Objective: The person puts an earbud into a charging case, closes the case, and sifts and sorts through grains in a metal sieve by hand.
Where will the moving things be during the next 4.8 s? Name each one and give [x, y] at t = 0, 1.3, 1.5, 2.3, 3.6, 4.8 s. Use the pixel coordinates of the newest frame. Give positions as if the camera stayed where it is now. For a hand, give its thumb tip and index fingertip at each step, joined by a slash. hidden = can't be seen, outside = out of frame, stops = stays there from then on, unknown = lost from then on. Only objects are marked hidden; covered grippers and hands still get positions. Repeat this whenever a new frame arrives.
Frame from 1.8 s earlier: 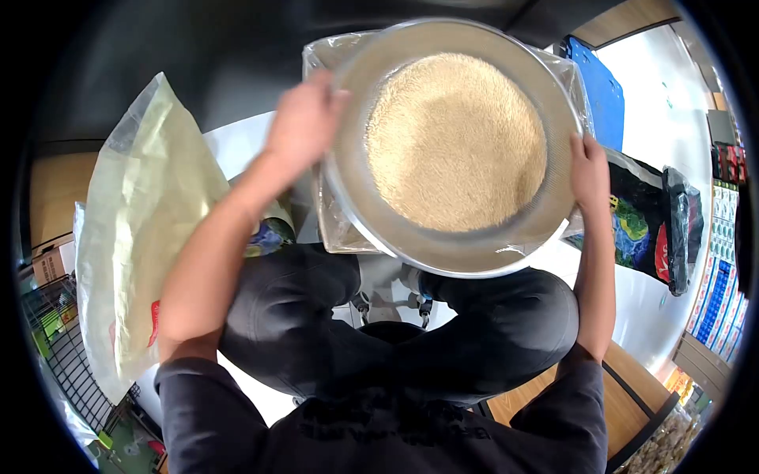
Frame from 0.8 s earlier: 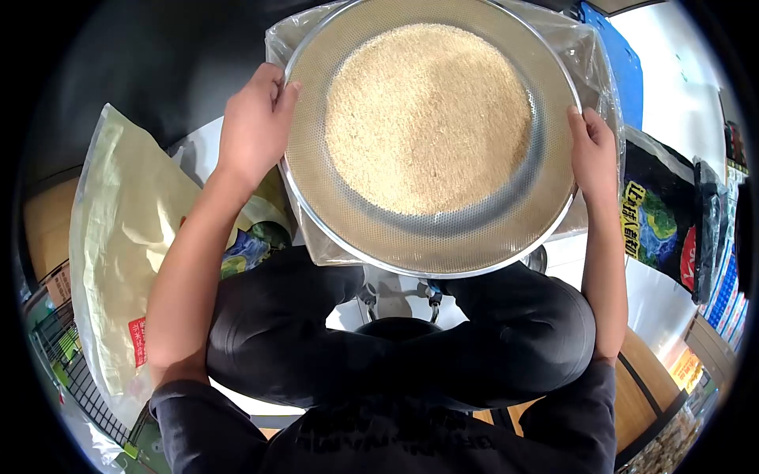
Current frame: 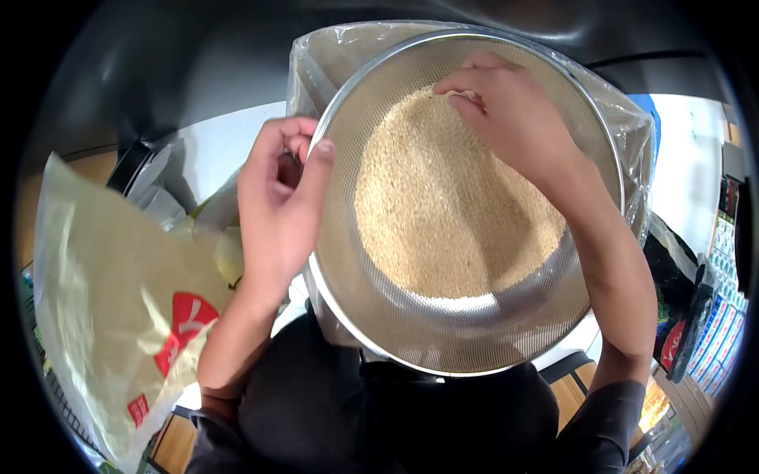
round metal sieve with grains: [464, 199] [441, 182] [441, 181] [448, 191] [476, 220] [455, 225]
left hand: [326, 142]/[322, 132] [327, 152]/[318, 132] [326, 153]/[318, 131] [321, 148]/[318, 132] [295, 137]/[305, 132] [293, 140]/[306, 127]
right hand: [463, 99]/[450, 91] [440, 96]/[435, 86] [442, 97]/[438, 86] [486, 151]/[479, 142] [582, 277]/[586, 267] [483, 262]/[484, 258]

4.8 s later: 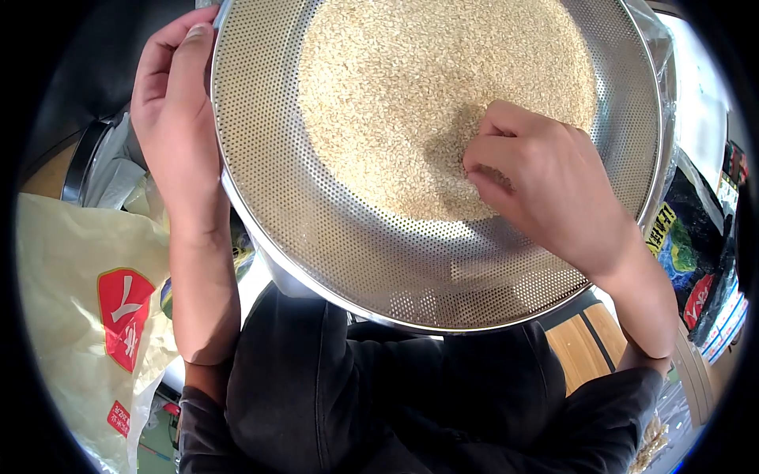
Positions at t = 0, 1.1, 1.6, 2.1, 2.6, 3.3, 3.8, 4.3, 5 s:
left hand: [190, 34]/[213, 19] [197, 33]/[216, 20] [198, 34]/[215, 19] [191, 40]/[213, 17] [193, 33]/[214, 16] [337, 74]/[348, 10] [433, 172]/[442, 115] [433, 166]/[436, 107] [418, 145]/[429, 97]
right hand: [487, 171]/[489, 165] [681, 179]/[686, 166] [598, 158]/[596, 160] [593, 151]/[597, 159] [592, 155]/[596, 157] [587, 151]/[596, 156] [581, 149]/[589, 152] [589, 147]/[599, 151] [606, 125]/[603, 119]

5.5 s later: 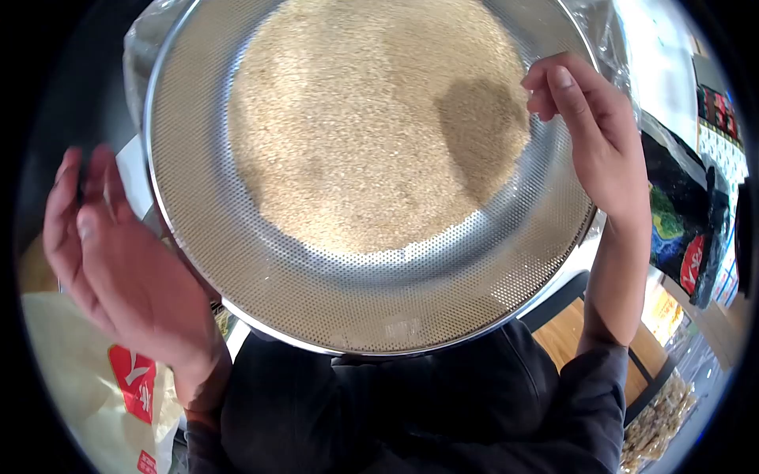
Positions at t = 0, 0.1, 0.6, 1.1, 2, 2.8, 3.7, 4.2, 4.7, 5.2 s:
round metal sieve with grains: [377, 140] [377, 140] [357, 130] [356, 134] [358, 135] [368, 124] [378, 119] [373, 125] [375, 132] [374, 133]
left hand: [79, 221]/[71, 163] [88, 195]/[85, 149] [105, 184]/[106, 128] [104, 180]/[108, 127] [113, 174]/[122, 124] [132, 182]/[137, 136] [143, 177]/[141, 140] stops
right hand: [555, 70]/[524, 84] [508, 52]/[470, 72] [242, 68]/[229, 75] [251, 142]/[238, 131] [243, 151]/[227, 143] [563, 89]/[566, 82] [217, 54]/[210, 55] [329, 259]/[313, 264] [244, 8]/[231, 25] [297, 197]/[294, 214]

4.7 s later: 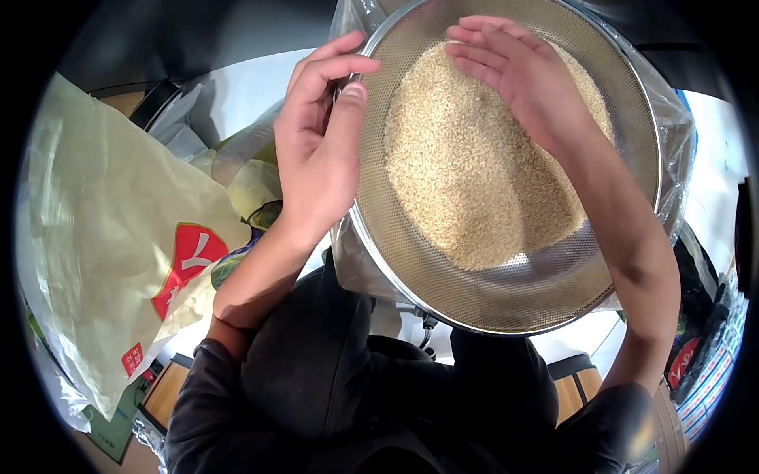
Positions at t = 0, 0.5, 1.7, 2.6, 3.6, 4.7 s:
round metal sieve with grains: [503, 160] [501, 161] [493, 162] [494, 159] [478, 154] [480, 158]
right hand: [488, 27]/[459, 26] [459, 179]/[441, 191] [455, 222]/[448, 241] [484, 170]/[472, 179] [457, 102]/[452, 78] [487, 108]/[454, 99]

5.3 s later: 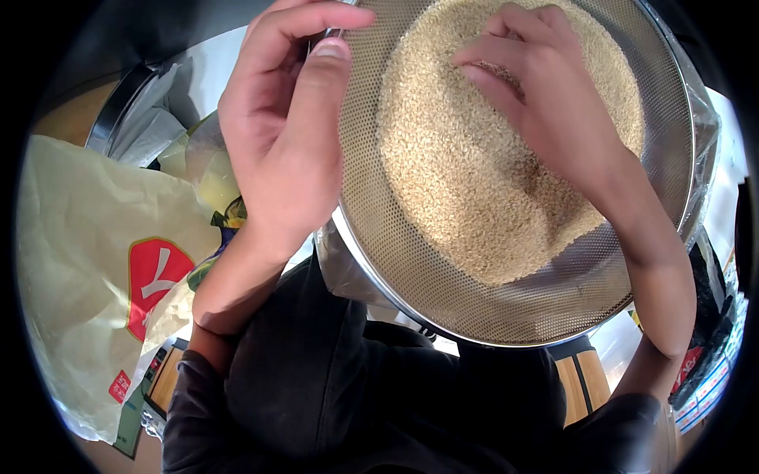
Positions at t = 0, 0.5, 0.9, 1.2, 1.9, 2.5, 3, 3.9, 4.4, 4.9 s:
round metal sieve with grains: [511, 149] [509, 147] [508, 148] [509, 147] [512, 141] [515, 142] [516, 142] [526, 137] [549, 146] [559, 166]
left hand: [331, 48]/[365, 19] [332, 48]/[363, 18] [331, 46]/[368, 15] [335, 48]/[367, 18] [333, 51]/[357, 19] [331, 45]/[368, 13] [325, 44]/[361, 14] [547, 86]/[557, 62] [612, 36]/[610, 50] [562, 211]/[585, 203]
right hand: [500, 69]/[461, 47] [492, 65]/[469, 33] [490, 59]/[473, 21] [489, 61]/[471, 22] [509, 69]/[510, 69] [546, 54]/[548, 79] [599, 145]/[582, 144] [686, 221]/[684, 204] [682, 225]/[680, 209] [686, 233]/[687, 216]

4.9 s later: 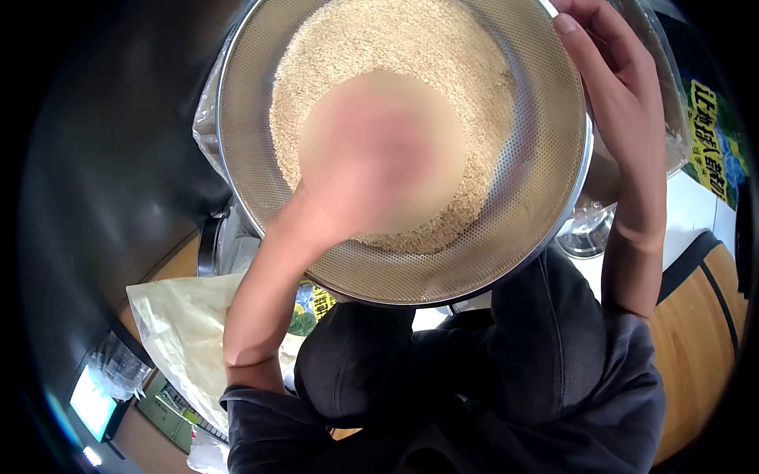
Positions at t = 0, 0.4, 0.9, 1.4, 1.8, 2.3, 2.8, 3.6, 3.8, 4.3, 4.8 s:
round metal sieve with grains: [401, 128] [409, 131] [409, 137] [410, 132] [397, 107] [397, 107] [397, 107] [410, 103] stops
left hand: [410, 164]/[423, 139] [413, 171]/[426, 146] [418, 172]/[430, 166] [419, 169]/[427, 166] [451, 193]/[451, 160] [444, 93]/[458, 80] [448, 12]/[458, 1] [468, 30]/[471, 22] [467, 29]/[470, 20] [475, 25]/[474, 18] [479, 26]/[475, 20]
right hand: [558, 24]/[543, 6] [561, 19]/[551, 17] [563, 21]/[548, 19] [564, 21]/[549, 19] [544, 141]/[536, 111] [589, 82]/[584, 56] [593, 51]/[585, 23] [584, 61]/[576, 33] [583, 61]/[576, 33] [581, 64]/[573, 34] [578, 66]/[570, 35]

